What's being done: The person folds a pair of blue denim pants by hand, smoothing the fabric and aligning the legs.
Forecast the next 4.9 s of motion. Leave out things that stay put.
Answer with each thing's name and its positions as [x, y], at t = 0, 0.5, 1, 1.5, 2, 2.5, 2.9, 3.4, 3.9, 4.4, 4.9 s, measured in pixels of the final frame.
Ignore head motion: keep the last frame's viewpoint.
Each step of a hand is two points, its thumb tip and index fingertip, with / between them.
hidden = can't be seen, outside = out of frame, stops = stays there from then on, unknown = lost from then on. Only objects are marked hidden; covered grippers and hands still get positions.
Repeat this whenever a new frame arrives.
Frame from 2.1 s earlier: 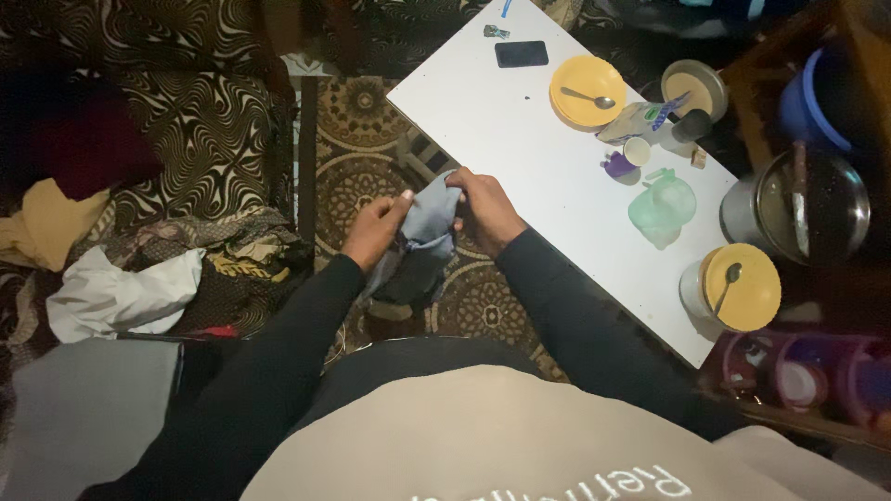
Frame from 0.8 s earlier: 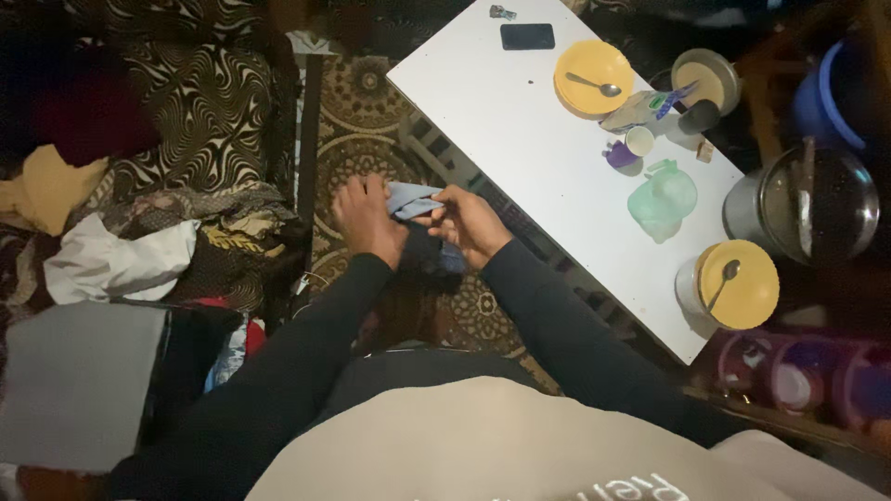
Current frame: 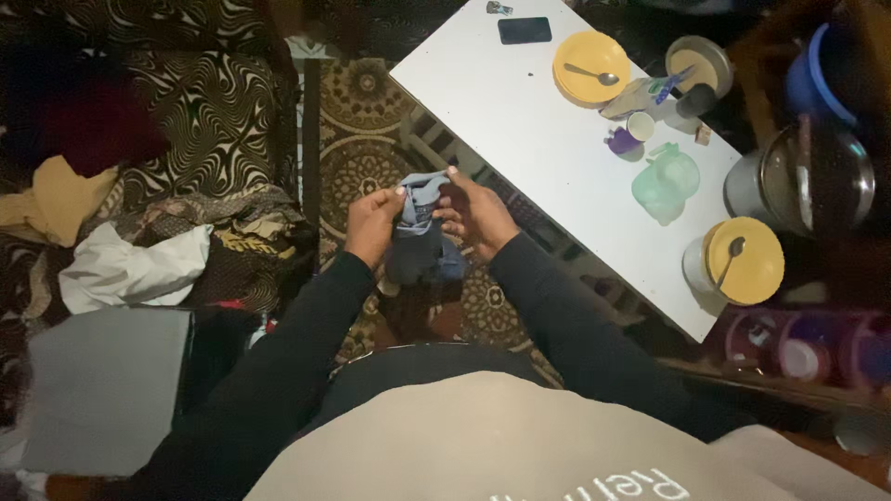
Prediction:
blue denim pants: [422, 230] [420, 225] [416, 237] [421, 235] [418, 246] [428, 257] [437, 261] [434, 256] [436, 255] [435, 248] [423, 249]
left hand: [402, 192]/[398, 214] [395, 187]/[405, 191] [374, 194]/[388, 200] [379, 194]/[400, 195] [385, 205]/[400, 211] [384, 260]/[393, 266] [389, 270]/[398, 273] [363, 263]/[373, 267] [418, 231]/[419, 222] [431, 239]/[419, 215] [394, 216]/[397, 217]
right hand: [453, 170]/[437, 192] [428, 203]/[443, 203] [461, 199]/[469, 206] [464, 189]/[486, 178] [443, 222]/[450, 207] [476, 207]/[465, 207] [472, 213]/[463, 224] [475, 212]/[465, 219] [462, 207]/[450, 214] [459, 197]/[450, 209] [435, 204]/[440, 197]

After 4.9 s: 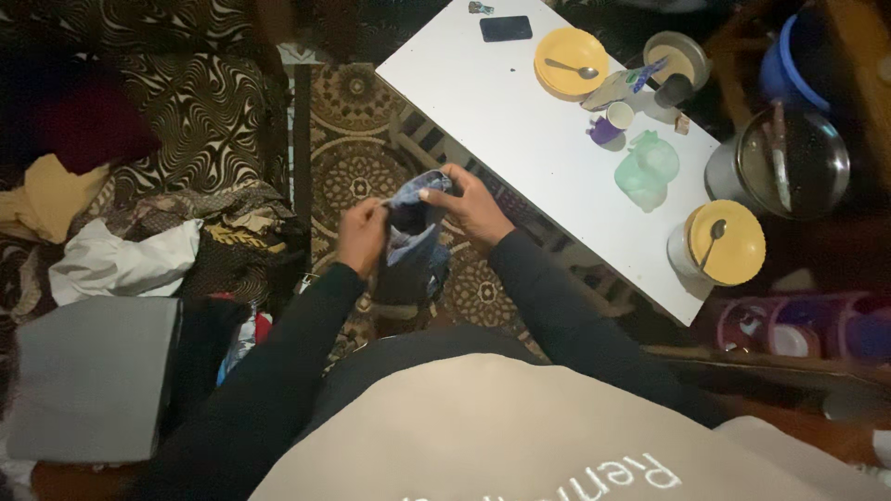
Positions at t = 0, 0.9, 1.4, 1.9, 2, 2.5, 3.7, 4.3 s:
blue denim pants: [414, 239] [416, 235] [409, 238] [408, 235] [407, 239] [405, 258] [411, 255] [411, 239]
left hand: [384, 208]/[387, 210] [406, 214]/[395, 203] [366, 194]/[359, 195] [405, 198]/[380, 216] [403, 200]/[378, 226] [393, 238]/[374, 246] [383, 216]/[383, 223] [377, 204]/[387, 192]
right hand: [424, 193]/[429, 187] [452, 187]/[440, 196] [444, 200]/[447, 192] [439, 205]/[438, 201] [437, 210]/[435, 202] [428, 220]/[426, 216] [452, 211]/[456, 203] [458, 199]/[462, 196]

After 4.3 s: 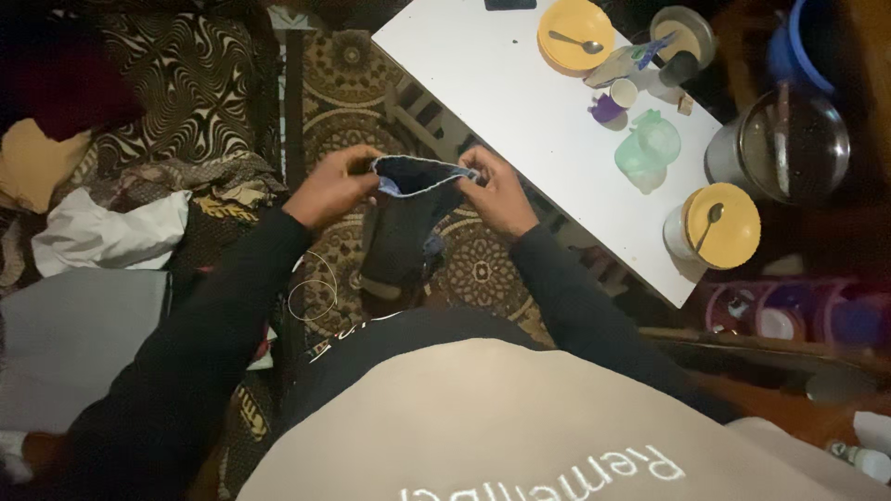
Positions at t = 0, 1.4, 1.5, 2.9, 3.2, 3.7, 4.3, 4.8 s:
blue denim pants: [411, 220] [408, 193] [401, 184] [409, 202] [426, 209] [411, 196] [408, 166] [434, 186]
left hand: [377, 183]/[387, 171] [357, 130]/[377, 118] [340, 126]/[367, 121] [378, 161]/[382, 161] [398, 216]/[391, 212] [363, 183]/[363, 182] [405, 229]/[387, 199] [396, 191]/[394, 206]
right hand: [460, 180]/[465, 177] [449, 203]/[436, 186] [448, 188]/[441, 186] [435, 189]/[455, 209] [468, 139]/[463, 180] [491, 131]/[456, 143] [468, 126]/[428, 127] [507, 128]/[485, 120]

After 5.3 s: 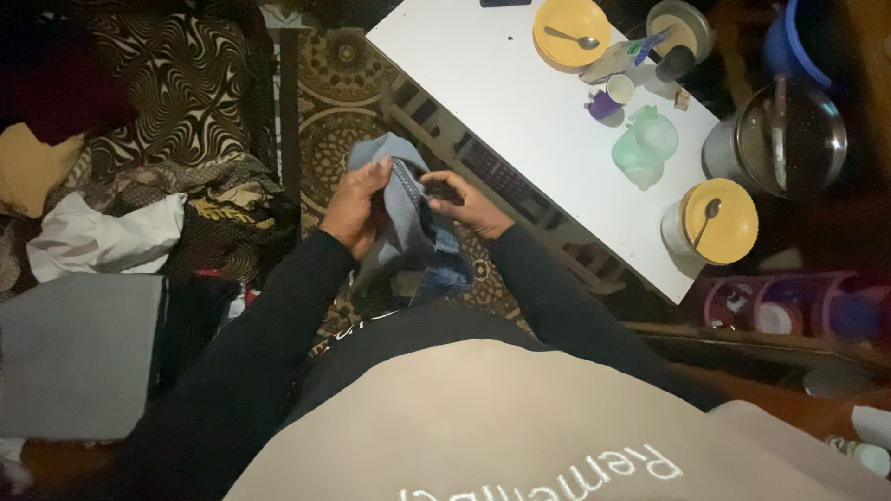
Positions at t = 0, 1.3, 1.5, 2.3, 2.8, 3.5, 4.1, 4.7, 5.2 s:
blue denim pants: [404, 223] [423, 209] [417, 212] [395, 207] [379, 189] [386, 196] [404, 215] [411, 222] [445, 223]
left hand: [382, 163]/[396, 174] [400, 215]/[392, 208] [387, 214]/[381, 223] [375, 188]/[364, 195] [312, 171]/[327, 165] [345, 157]/[337, 148] [365, 168]/[376, 174] [347, 203]/[337, 203] [429, 214]/[417, 200]
right hand: [432, 205]/[424, 183] [473, 162]/[468, 172] [468, 157]/[463, 171] [439, 222]/[415, 185] [449, 250]/[450, 225] [440, 214]/[448, 218] [436, 186]/[436, 198] [478, 168]/[454, 167] [469, 162]/[445, 164]

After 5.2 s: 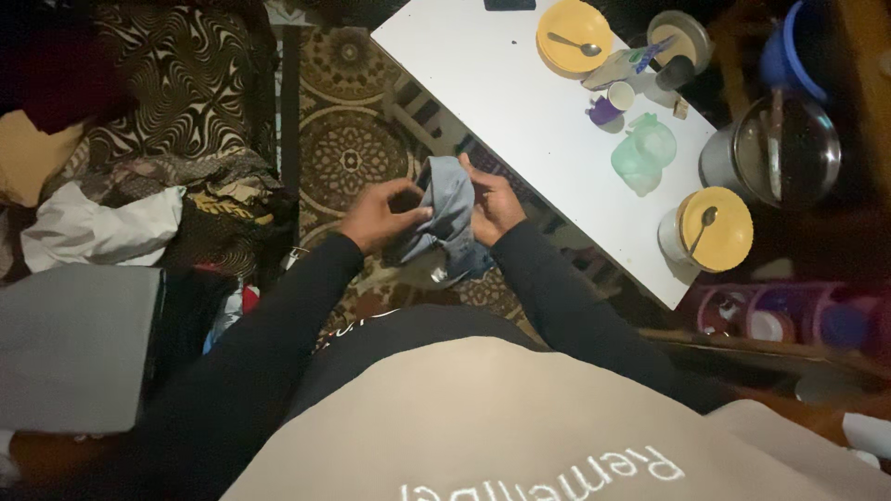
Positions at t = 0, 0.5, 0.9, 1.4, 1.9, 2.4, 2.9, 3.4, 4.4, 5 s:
blue denim pants: [445, 223] [421, 223] [413, 224] [413, 223] [416, 234] [417, 238] [417, 243] [412, 225] [444, 235] [423, 229]
left hand: [429, 213]/[418, 199] [389, 176]/[387, 186] [381, 169]/[384, 171] [377, 171]/[380, 176] [402, 179]/[401, 185] [410, 186]/[405, 199] [418, 185]/[414, 197] [374, 187]/[370, 199] [419, 213]/[410, 206] [402, 254]/[379, 218]
right hand: [470, 162]/[446, 164] [480, 158]/[458, 168] [443, 198]/[452, 173] [457, 172]/[469, 157] [433, 218]/[446, 215] [442, 229]/[454, 231] [450, 227]/[462, 228] [453, 182]/[450, 191] [453, 177]/[466, 187] [446, 185]/[457, 196]

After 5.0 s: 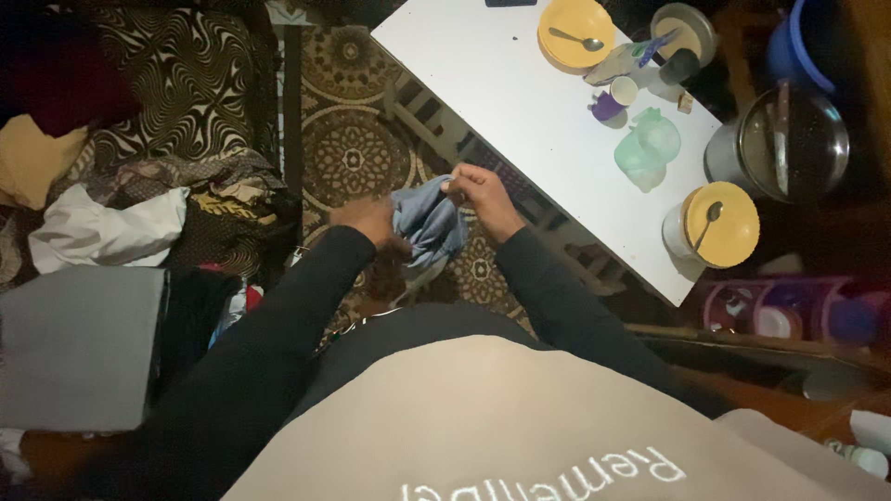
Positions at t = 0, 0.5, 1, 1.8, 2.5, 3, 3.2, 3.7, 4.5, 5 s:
blue denim pants: [426, 228] [431, 226] [424, 224] [432, 227] [438, 233] [433, 242] [413, 244] [433, 248] [424, 237] [427, 222]
left hand: [405, 254]/[381, 218] [413, 180]/[402, 180] [380, 180]/[373, 174] [415, 185]/[395, 193] [416, 194]/[399, 194] [407, 201]/[396, 203] [411, 194]/[402, 205] [426, 195]/[421, 208] [398, 206]/[381, 219] [403, 193]/[391, 202]
right hand: [448, 184]/[460, 195] [445, 179]/[461, 178] [482, 201]/[489, 181] [434, 218]/[455, 219] [444, 222]/[464, 229] [436, 194]/[438, 206] [425, 216]/[427, 216] [433, 211]/[437, 213] [435, 189]/[447, 204] [462, 167]/[458, 179]

